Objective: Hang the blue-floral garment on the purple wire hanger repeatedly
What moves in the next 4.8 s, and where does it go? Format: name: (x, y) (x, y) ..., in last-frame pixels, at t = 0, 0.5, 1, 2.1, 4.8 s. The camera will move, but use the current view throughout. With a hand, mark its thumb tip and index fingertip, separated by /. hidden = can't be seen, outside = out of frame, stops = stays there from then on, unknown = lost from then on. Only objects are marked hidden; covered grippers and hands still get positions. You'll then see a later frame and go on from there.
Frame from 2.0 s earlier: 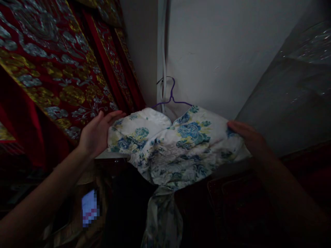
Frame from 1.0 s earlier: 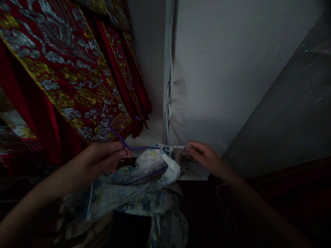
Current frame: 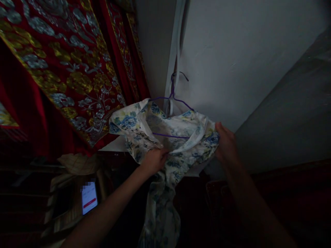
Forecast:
blue-floral white garment: (170, 162) (166, 169) (169, 160) (172, 161) (170, 181)
left hand: (167, 155)/(169, 153) (166, 179)/(170, 180) (168, 153)/(155, 150) (174, 133)/(168, 122) (140, 173)/(142, 170)
right hand: (217, 121)/(212, 125) (177, 178)/(177, 174) (168, 176)/(167, 180) (180, 119)/(177, 122) (184, 155)/(176, 149)

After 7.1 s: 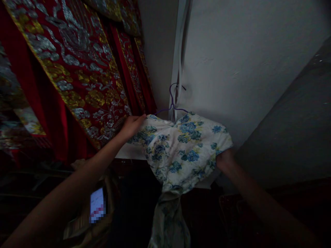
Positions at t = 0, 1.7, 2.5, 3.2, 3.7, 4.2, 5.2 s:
blue-floral white garment: (178, 155) (141, 200) (164, 178) (164, 164) (160, 164) (161, 165) (168, 166)
purple wire hanger: (172, 108) (131, 144) (179, 131) (180, 104) (178, 109) stops
left hand: (146, 115)/(143, 126) (147, 129)/(161, 135) (145, 154)/(151, 153) (155, 176)/(155, 167) (157, 194)/(156, 185) (152, 193)/(149, 182) (174, 184)/(175, 182)
right hand: (208, 132)/(200, 129) (175, 164)/(174, 144) (197, 163)/(200, 144) (193, 143)/(194, 116) (188, 170)/(183, 172) (181, 172)/(181, 184) (174, 181)/(173, 196)

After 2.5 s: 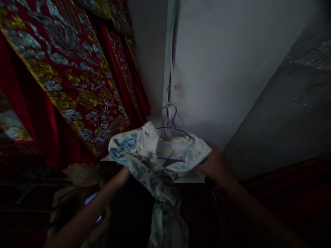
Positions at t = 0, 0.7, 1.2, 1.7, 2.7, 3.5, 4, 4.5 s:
blue-floral white garment: (160, 176) (160, 161) (156, 162) (157, 163) (164, 163) (175, 159) (166, 162) (175, 167)
purple wire hanger: (173, 129) (173, 103) (171, 107) stops
left hand: (141, 153)/(147, 152) (152, 174)/(151, 166) (154, 192)/(153, 183) (150, 191)/(146, 181) (170, 180)/(171, 178) (168, 156)/(168, 145) (125, 108)/(128, 111) (147, 164)/(148, 167)
right hand: (191, 158)/(193, 141) (187, 139)/(186, 113) (183, 165)/(179, 167) (177, 168)/(177, 180) (171, 177)/(171, 192) (179, 134)/(176, 144) (173, 154)/(175, 165) (177, 178)/(178, 190)

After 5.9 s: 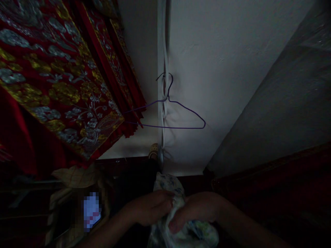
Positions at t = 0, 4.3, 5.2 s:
blue-floral white garment: (173, 210) (155, 192) (164, 137)
purple wire hanger: (167, 104) (140, 138) (152, 83)
left hand: (175, 202)/(183, 219) (161, 150)/(162, 137) (125, 194)/(140, 188)
right hand: (165, 228)/(175, 219) outside/(151, 238) (206, 90)/(200, 99)

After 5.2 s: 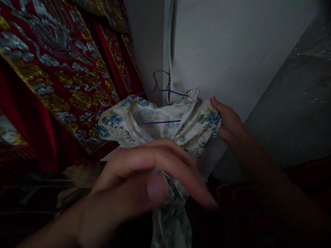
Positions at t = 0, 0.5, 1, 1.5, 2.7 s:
blue-floral white garment: (168, 141) (172, 167) (171, 171) (169, 169) (169, 160)
purple wire hanger: (158, 92) (169, 106) (170, 108) (167, 110) (167, 110)
right hand: (208, 98)/(202, 106) (215, 118)/(209, 123) (213, 120)/(209, 125) (173, 181)/(172, 184) (180, 132)/(182, 141)

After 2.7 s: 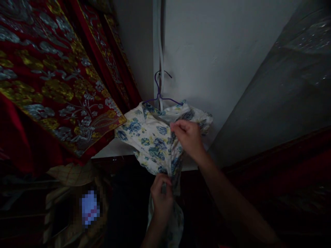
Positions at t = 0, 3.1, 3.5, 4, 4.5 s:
blue-floral white garment: (161, 152) (169, 209) (166, 208) (171, 190) (161, 174)
left hand: (167, 181)/(170, 188) (165, 191)/(174, 191) (161, 184)/(165, 185) (160, 168)/(157, 169) (133, 165)/(126, 166)
right hand: (172, 123)/(174, 132) (176, 178)/(167, 188) (183, 193)/(171, 175) (188, 161)/(185, 166) (169, 124)/(168, 124)

